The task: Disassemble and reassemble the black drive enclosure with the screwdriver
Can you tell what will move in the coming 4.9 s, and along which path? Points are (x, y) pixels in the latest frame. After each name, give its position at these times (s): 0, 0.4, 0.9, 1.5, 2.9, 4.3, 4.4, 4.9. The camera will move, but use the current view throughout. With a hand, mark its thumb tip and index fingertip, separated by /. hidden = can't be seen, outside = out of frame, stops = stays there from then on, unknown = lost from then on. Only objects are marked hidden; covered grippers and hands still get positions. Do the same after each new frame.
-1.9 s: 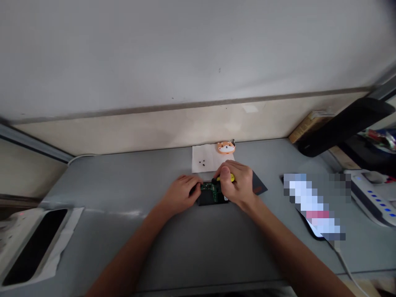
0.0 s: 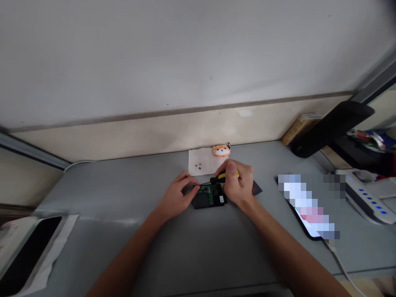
black and yellow screwdriver: (223, 177) (240, 168) (259, 168) (264, 165) (247, 173) (230, 162) (229, 163) (226, 164)
black drive enclosure shell: (208, 197) (208, 197) (210, 195) (200, 192) stops
green circuit board: (213, 194) (213, 194) (216, 194) (208, 193) (218, 214) stops
left hand: (197, 185)/(198, 188) (196, 165)/(198, 168) (211, 193)/(212, 176) (209, 204)/(207, 180) (184, 182)/(190, 183) (186, 169)/(199, 169) (185, 169)/(198, 169) (188, 167)/(197, 168)
right hand: (229, 161)/(216, 179) (253, 151)/(235, 168) (273, 150)/(252, 167) (281, 149)/(259, 163) (254, 155)/(243, 174) (239, 148)/(225, 161) (237, 149)/(224, 162) (233, 151)/(223, 164)

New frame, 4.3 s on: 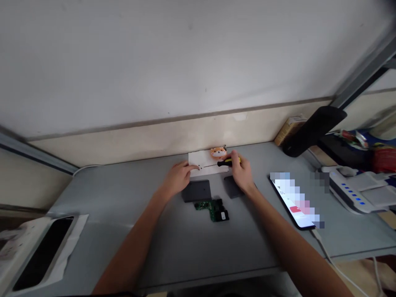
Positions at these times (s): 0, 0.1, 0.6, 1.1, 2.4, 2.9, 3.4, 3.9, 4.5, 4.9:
black and yellow screwdriver: (225, 163) (224, 164) (222, 165) (224, 165) (239, 163) (236, 188) (245, 176) (247, 176) (253, 163) (250, 164)
tiny black screw: hidden hidden hidden hidden hidden hidden hidden (226, 193) (221, 177) (219, 168)
left hand: (186, 171)/(199, 170) (186, 170)/(197, 170) (188, 169)/(196, 169) (199, 168)/(201, 170) (208, 185)/(209, 180) (222, 221)/(216, 200) (224, 213)/(220, 198) (226, 194)/(225, 198) (218, 167)/(219, 169) (217, 224)/(223, 214)
right hand: (232, 150)/(222, 162) (231, 151)/(221, 163) (227, 153)/(219, 165) (230, 151)/(221, 164) (246, 147)/(237, 162) (228, 175)/(238, 193) (237, 168)/(250, 182) (252, 157)/(246, 174) (263, 154)/(250, 160) (267, 161)/(251, 161)

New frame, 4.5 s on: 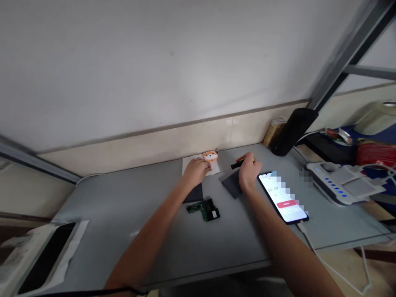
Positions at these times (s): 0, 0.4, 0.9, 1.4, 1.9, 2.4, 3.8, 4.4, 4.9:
black and yellow screwdriver: (239, 163) (236, 164) (233, 165) (230, 165) (232, 164) (227, 167) (233, 164) stops
dark enclosure lid with red logo: (233, 184) (233, 184) (222, 185) stops
tiny black screw: (213, 178) (211, 170) stops
left hand: (209, 169)/(210, 171) (207, 222)/(213, 213) (185, 195)/(189, 191) (180, 189)/(182, 193) (180, 186)/(182, 193) stops
right hand: (247, 154)/(237, 161) (251, 160)/(237, 161) (246, 161)/(233, 162) (243, 161)/(231, 161) (247, 163)/(234, 162) (238, 160)/(227, 163) (243, 157)/(233, 160) stops

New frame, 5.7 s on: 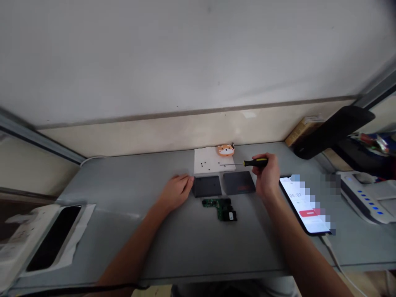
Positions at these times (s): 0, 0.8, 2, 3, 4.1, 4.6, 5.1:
black and yellow screwdriver: (254, 163) (249, 163) (265, 182) (227, 186) (230, 186) (262, 162) (250, 163)
black drive enclosure shell: (207, 186) (207, 186) (206, 186) (197, 187) (199, 188) (212, 187) (210, 187)
green circuit board: (223, 209) (223, 209) (223, 209) (210, 182) (211, 185) stops
left hand: (192, 177)/(190, 189) (186, 175)/(185, 186) (201, 196)/(203, 178) (196, 196)/(196, 167) (198, 197)/(202, 173) (219, 197)/(224, 176) (213, 194)/(218, 175)
right hand: (265, 155)/(257, 158) (260, 156)/(250, 159) (250, 176)/(245, 183) (219, 191)/(213, 184) (222, 186)/(212, 179) (269, 144)/(257, 162) (251, 150)/(246, 162)

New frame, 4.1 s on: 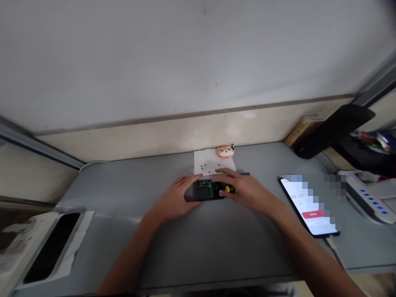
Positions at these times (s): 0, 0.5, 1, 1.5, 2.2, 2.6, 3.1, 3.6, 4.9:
black and yellow screwdriver: (230, 189) (262, 164) (250, 165) (247, 166) (244, 171) (243, 172) (243, 173) (242, 177) (242, 180)
black drive enclosure shell: (199, 191) (212, 190) stops
tiny black screw: (226, 167) (226, 167) (225, 166) (221, 174) (215, 186) (214, 188) (214, 188) (214, 186) hidden
left hand: (199, 201)/(202, 176) (219, 201)/(224, 178) (214, 197)/(218, 178) (215, 197)/(218, 177) (214, 187)/(215, 186) (213, 187)/(213, 186) (213, 187)/(214, 188) (212, 187)/(213, 185) (215, 193)/(216, 186)
right hand: (222, 189)/(212, 182) (269, 146)/(257, 164) (250, 152)/(246, 164) (253, 148)/(245, 163) (250, 150)/(243, 168) (248, 151)/(241, 169) (249, 152)/(241, 171) (244, 167)/(241, 176) (242, 169)/(240, 181)

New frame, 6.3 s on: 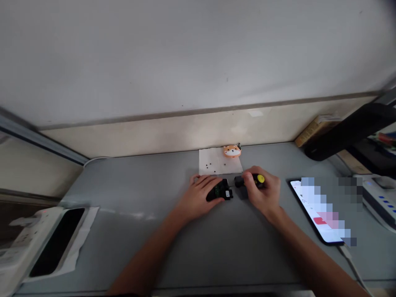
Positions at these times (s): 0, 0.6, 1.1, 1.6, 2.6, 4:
black and yellow screwdriver: (247, 181) (246, 181) (234, 168) (233, 167) (241, 166) (245, 168)
left hand: (224, 198)/(222, 181) (224, 198)/(223, 184) (224, 198)/(222, 190) stops
right hand: (244, 171)/(244, 182) (243, 171)/(243, 182) (224, 159)/(228, 165) (244, 155)/(229, 161) (250, 149)/(233, 161) (241, 157)/(243, 167)

